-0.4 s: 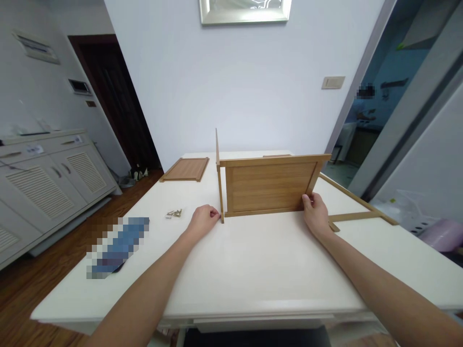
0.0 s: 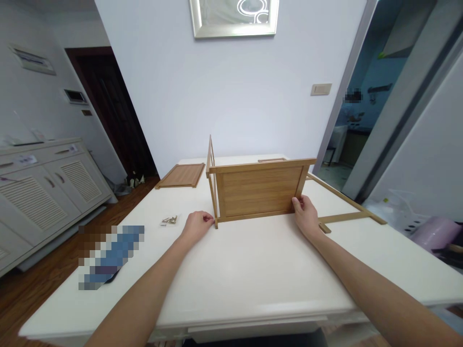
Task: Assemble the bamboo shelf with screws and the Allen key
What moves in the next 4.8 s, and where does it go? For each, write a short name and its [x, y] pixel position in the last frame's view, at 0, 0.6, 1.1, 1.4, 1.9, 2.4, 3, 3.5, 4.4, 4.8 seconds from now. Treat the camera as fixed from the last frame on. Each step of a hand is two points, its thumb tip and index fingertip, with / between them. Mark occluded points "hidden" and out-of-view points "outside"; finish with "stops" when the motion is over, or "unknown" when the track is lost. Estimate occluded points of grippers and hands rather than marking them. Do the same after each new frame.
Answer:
left hand: [211, 220]/[213, 222] [208, 220]/[210, 222] [207, 216]/[209, 215] stops

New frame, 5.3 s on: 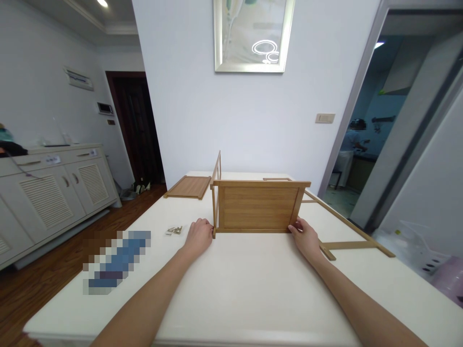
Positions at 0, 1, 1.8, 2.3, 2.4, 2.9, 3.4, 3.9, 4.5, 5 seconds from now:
small metal Allen key: hidden hidden hidden [203, 224] [194, 233] [201, 231] [207, 223] [208, 235] [209, 230] [211, 231]
left hand: [209, 228]/[213, 233] [208, 230]/[212, 231] [208, 229]/[212, 231] [202, 222]/[205, 222] [194, 222]/[197, 224] [197, 232]/[195, 234] [203, 225]/[207, 222] [206, 225]/[207, 227] [205, 225]/[206, 227] [206, 230]/[209, 232]

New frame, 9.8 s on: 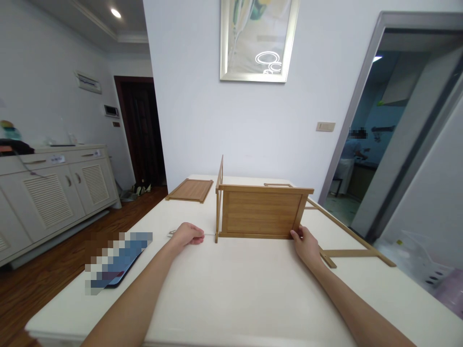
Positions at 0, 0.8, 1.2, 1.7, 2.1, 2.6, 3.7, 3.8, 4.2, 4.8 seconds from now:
right hand: [293, 230]/[293, 229] [295, 229]/[295, 227] [297, 229]/[297, 228] [296, 230]/[298, 228] [299, 230]/[305, 226] [227, 249]/[225, 237] [225, 250]/[221, 236] stops

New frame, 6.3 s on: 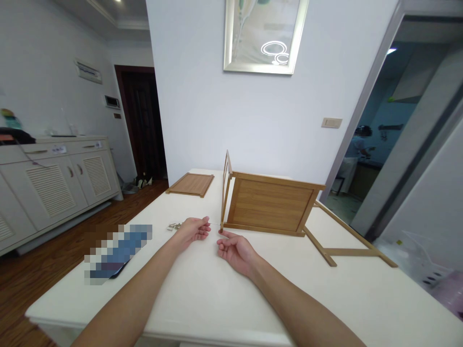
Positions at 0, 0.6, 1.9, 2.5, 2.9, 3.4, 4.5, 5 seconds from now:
left hand: [210, 216]/[209, 225] [210, 225]/[208, 223] [213, 223]/[210, 222] [212, 223]/[208, 219] [210, 223]/[208, 219] [209, 223]/[207, 222] [212, 220]/[209, 226] [207, 227]/[208, 228]

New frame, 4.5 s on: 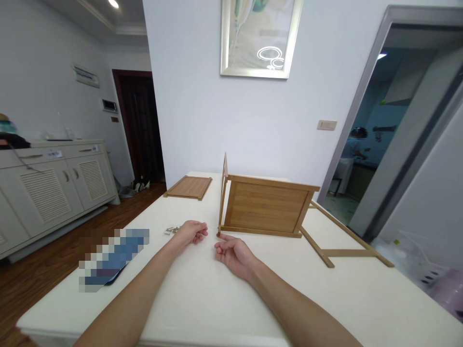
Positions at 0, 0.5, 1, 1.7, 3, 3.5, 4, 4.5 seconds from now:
left hand: [210, 223]/[207, 230] [205, 230]/[205, 231] [204, 229]/[204, 232] [204, 233]/[206, 233] [207, 232]/[207, 236] [208, 233]/[209, 237] [203, 231]/[204, 235] [206, 228]/[211, 229]
right hand: [221, 249]/[218, 234] [222, 249]/[219, 235] [222, 249]/[219, 237] [220, 246]/[219, 242] [217, 247]/[218, 243] [216, 247]/[219, 242] [217, 246]/[223, 239] [227, 237]/[230, 232]

